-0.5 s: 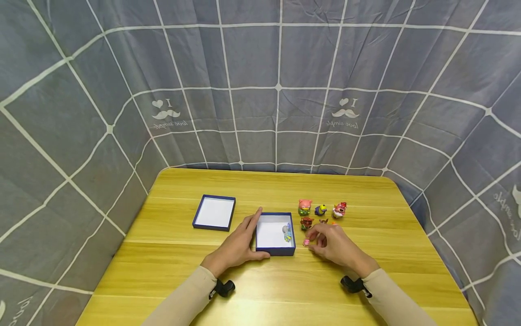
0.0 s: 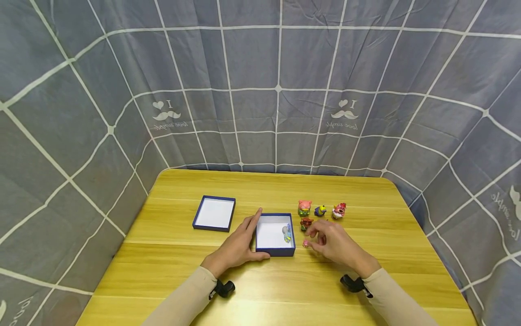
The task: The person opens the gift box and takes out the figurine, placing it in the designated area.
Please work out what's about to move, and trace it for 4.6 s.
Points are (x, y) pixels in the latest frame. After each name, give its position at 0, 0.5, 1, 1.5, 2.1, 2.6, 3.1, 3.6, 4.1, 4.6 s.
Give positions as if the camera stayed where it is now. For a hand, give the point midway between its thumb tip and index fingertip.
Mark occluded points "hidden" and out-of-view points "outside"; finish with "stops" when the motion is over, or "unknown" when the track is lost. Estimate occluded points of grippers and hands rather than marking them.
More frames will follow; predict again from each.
pale blue figurine: (287, 234) (287, 234) (287, 234) (287, 234) (287, 234) (285, 233) (285, 233) (287, 228) (289, 220) (289, 215)
right hand: (305, 241) (298, 235) (283, 234) (276, 237) (279, 240) (279, 237) (280, 237) (278, 232) (278, 224) (281, 218)

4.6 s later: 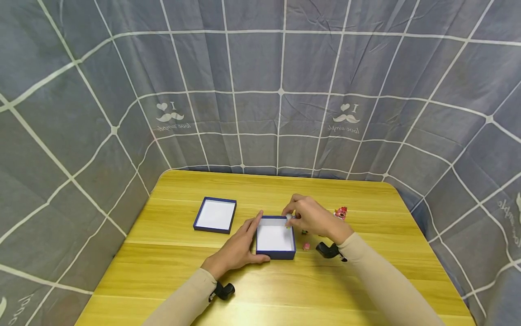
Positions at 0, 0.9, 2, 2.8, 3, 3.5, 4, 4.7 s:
pale blue figurine: (290, 217) (296, 215) (304, 219) (310, 230) (313, 232) (319, 236) (325, 243) (324, 248)
right hand: (281, 221) (289, 219) (300, 221) (307, 234) (310, 236) (317, 241) (322, 249) (321, 254)

